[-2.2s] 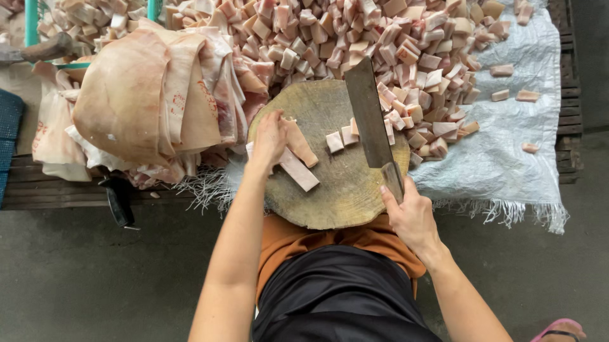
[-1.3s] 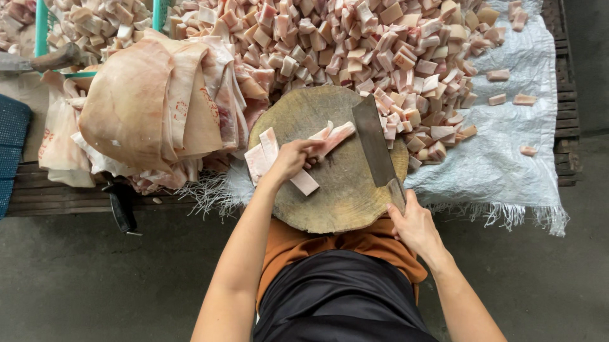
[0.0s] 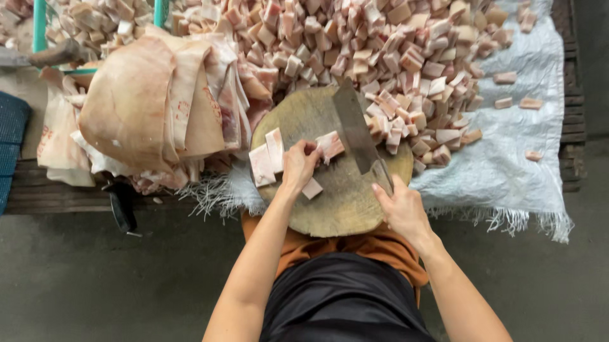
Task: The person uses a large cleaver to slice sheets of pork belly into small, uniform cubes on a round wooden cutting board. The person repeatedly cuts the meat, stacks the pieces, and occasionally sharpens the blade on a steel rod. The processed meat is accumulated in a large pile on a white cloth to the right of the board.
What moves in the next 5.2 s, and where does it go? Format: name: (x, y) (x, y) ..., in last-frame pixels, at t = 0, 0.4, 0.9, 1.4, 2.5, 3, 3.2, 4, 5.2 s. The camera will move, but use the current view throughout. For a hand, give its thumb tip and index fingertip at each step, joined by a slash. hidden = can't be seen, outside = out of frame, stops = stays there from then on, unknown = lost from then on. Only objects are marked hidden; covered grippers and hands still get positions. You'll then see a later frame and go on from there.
large cleaver: (358, 133) (340, 137) (363, 124) (343, 139) (355, 130) (339, 159) (368, 149) (348, 141) (338, 142)
long pale pink pork strip: (309, 186) (309, 186) (309, 186) (309, 186) (309, 186) (308, 195) (318, 197) (322, 162) (316, 163)
bunch of pork cubes: hidden hidden hidden hidden hidden (382, 122) (394, 122) (380, 130) (380, 130)
left hand: (319, 149)/(316, 149) (323, 147)/(318, 148) (329, 133)/(327, 125) (333, 166)/(327, 149) (326, 158)/(327, 145) (290, 172)/(289, 166) (305, 182)/(302, 172) (313, 148)/(310, 142) (319, 151)/(316, 148)
right hand: (376, 189)/(382, 187) (356, 190)/(370, 184) (379, 188)/(388, 184) (358, 195)/(372, 189) (371, 182)/(376, 179) (365, 208)/(374, 202) (384, 203)/(394, 198) (362, 191)/(376, 185) (360, 197)/(367, 201)

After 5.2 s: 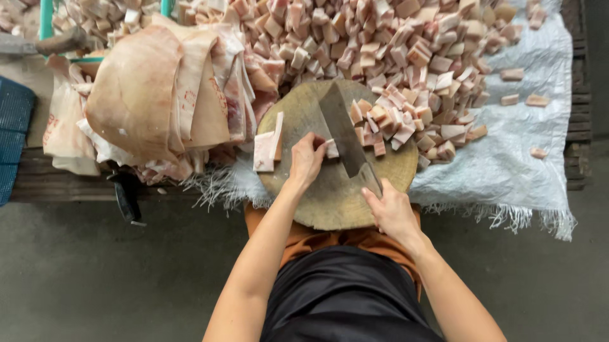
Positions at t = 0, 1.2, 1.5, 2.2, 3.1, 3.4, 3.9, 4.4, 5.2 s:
large cleaver: (344, 136) (370, 142) (384, 75) (342, 137) (355, 124) (344, 178) (363, 135) (392, 82) (335, 147)
narrow pale pork strip: (277, 136) (335, 144) (331, 143) (337, 149) hidden hidden hidden hidden hidden
short wide pork strip: (264, 152) (264, 152) (264, 152) (264, 152) (264, 152) (264, 152) (298, 143) (336, 150) (332, 155)
left hand: (324, 145)/(321, 142) (327, 156)/(319, 147) (320, 146)/(316, 139) (329, 149)/(323, 145) (309, 140)/(307, 134) (252, 143)/(238, 131) (297, 147)/(288, 138) (321, 147)/(317, 144) (323, 143)/(318, 143)
right hand: (365, 191)/(372, 195) (384, 194)/(392, 194) (384, 165)/(388, 158) (359, 187)/(370, 181) (370, 186)/(376, 182) (378, 223)/(386, 211) (378, 185)/(393, 183) (390, 182)/(400, 177) (353, 196)/(367, 187)

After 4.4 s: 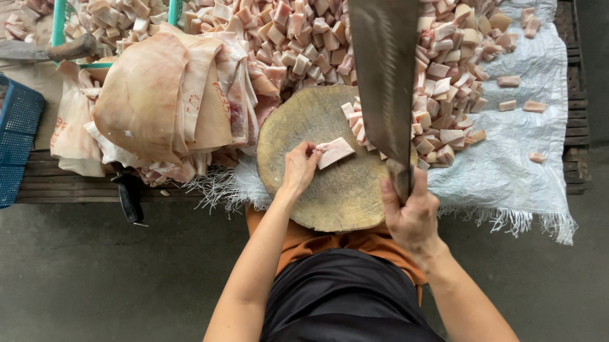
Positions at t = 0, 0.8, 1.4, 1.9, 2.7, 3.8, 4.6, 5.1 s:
large cleaver: (386, 85) (333, 150) (347, 110) (325, 140) (429, 129) (401, 132) (382, 135) (389, 134)
short wide pork strip: (333, 152) (330, 157) (329, 147) (318, 157) hidden hidden hidden hidden
large sheet of pork skin: (140, 98) (140, 98) (140, 98) (140, 98) (140, 98) (140, 98) (139, 93) (201, 118)
bunch of pork cubes: (383, 120) (376, 120) (376, 120) (376, 120) (395, 76) hidden hidden hidden
left hand: (319, 150)/(315, 148) (321, 146)/(316, 146) (325, 159)/(318, 141) (320, 164)/(314, 149) (406, 110)/(405, 79) (270, 32)/(268, 28) (159, 88)/(136, 78) (168, 101)/(174, 86)
right hand: (387, 183)/(396, 178) (352, 199)/(365, 189) (364, 182)/(373, 180) (348, 192)/(354, 192) (415, 187)/(422, 188) (410, 190)/(419, 183) (392, 189)/(403, 176) (397, 187)/(409, 182)

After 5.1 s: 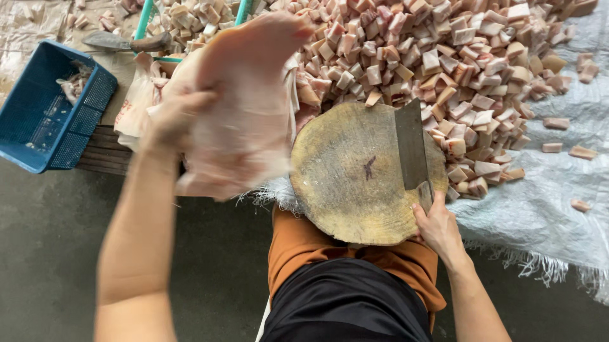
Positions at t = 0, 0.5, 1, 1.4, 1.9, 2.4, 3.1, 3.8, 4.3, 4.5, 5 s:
large cleaver: (413, 152) (412, 145) (387, 184) (397, 163) (373, 159) (371, 159) (357, 113) (382, 128) (394, 156) (464, 138) (387, 158)
large sheet of pork skin: (243, 109) (345, 159) (342, 163) (335, 177) (333, 175) (336, 179) (328, 180) (331, 178) (331, 177) (330, 178) (324, 179)
left hand: (217, 92)/(225, 80) (313, 164)/(316, 163) (295, 135)/(290, 129) (284, 175)/(284, 157) (285, 161)/(281, 161) (290, 164)/(284, 173) (353, 167)/(346, 142) (340, 151)/(350, 145) (332, 169)/(339, 162) (332, 168)/(340, 160) (321, 172)/(330, 162)
right hand: (414, 204)/(427, 202) (414, 198)/(423, 188) (399, 235)/(411, 218) (407, 221)/(418, 210) (383, 208)/(395, 196) (377, 205)/(392, 200) (366, 161)/(382, 157) (391, 183)/(400, 178) (411, 221)/(421, 209) (417, 225)/(431, 217) (398, 209)/(411, 205)

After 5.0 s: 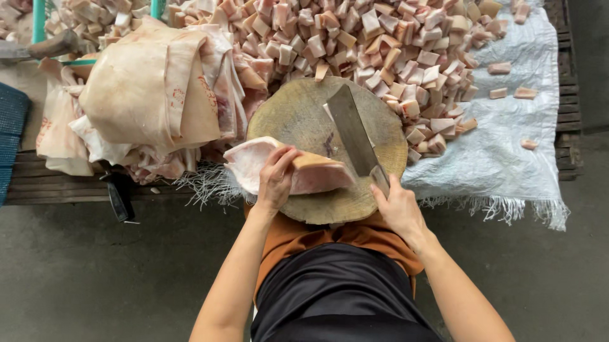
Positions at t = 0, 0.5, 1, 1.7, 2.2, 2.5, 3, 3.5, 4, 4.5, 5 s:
large cleaver: (355, 137) (368, 103) (346, 122) (344, 117) (359, 142) (358, 147) (371, 150) (348, 130) (325, 138) (300, 80) (368, 92)
large sheet of pork skin: (295, 169) (313, 147) (312, 148) (308, 153) (309, 154) (304, 158) (314, 153) (301, 150) (303, 162) (302, 158) (298, 162)
small tan pork piece: (321, 71) (321, 71) (321, 71) (321, 71) (321, 71) (321, 71) (335, 65) hidden hidden hidden hidden
left hand: (291, 163)/(298, 151) (314, 116)/(308, 95) (326, 131)/(318, 118) (307, 135)/(313, 124) (303, 144)/(311, 132) (302, 141)/(304, 127) (328, 72)/(332, 68) (283, 131)/(278, 122) (302, 136)/(295, 127) (312, 141)/(308, 130) (298, 146)/(299, 141)
right hand: (374, 187)/(386, 180) (384, 171)/(394, 165) (360, 175)/(374, 167) (363, 164)/(371, 159) (378, 196)/(389, 187) (379, 198)/(386, 191) (382, 204)/(391, 193) (366, 180)/(375, 174) (340, 180)/(355, 169) (317, 131)/(331, 126) (376, 187)/(387, 178)

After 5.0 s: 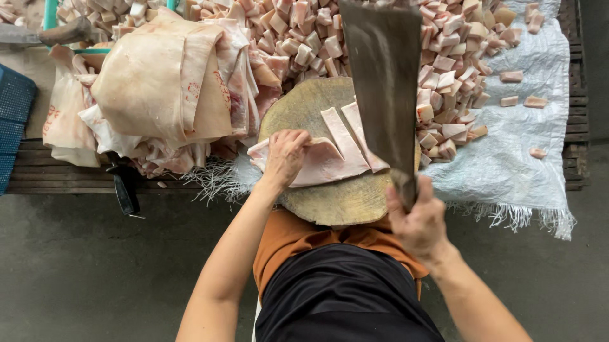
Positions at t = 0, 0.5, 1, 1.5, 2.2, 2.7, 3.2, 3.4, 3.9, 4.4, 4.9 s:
large cleaver: (385, 95) (358, 141) (368, 72) (332, 132) (349, 100) (342, 147) (324, 111) (335, 144) (330, 108) (345, 97) (321, 132)
large sheet of pork skin: (306, 161) (309, 159) (313, 144) (313, 159) (313, 155) (307, 167) (300, 136) (303, 147) (309, 155) (318, 148) (315, 151)
left hand: (307, 146)/(308, 141) (306, 148)/(311, 139) (283, 109)/(277, 88) (318, 140)/(308, 125) (303, 145)/(309, 137) (301, 171)/(303, 166) (291, 139)/(296, 130) (297, 136)/(307, 125) (310, 154)/(319, 142) (310, 125)/(296, 107) (311, 143)/(300, 127)
right hand: (390, 192)/(400, 183) (377, 192)/(388, 188) (390, 170)/(396, 159) (350, 177)/(363, 167) (372, 167)/(380, 161) (362, 198)/(374, 192) (343, 159)/(356, 151) (357, 194)/(370, 181) (352, 159)/(364, 150) (373, 175)/(382, 166) (345, 184)/(357, 169)

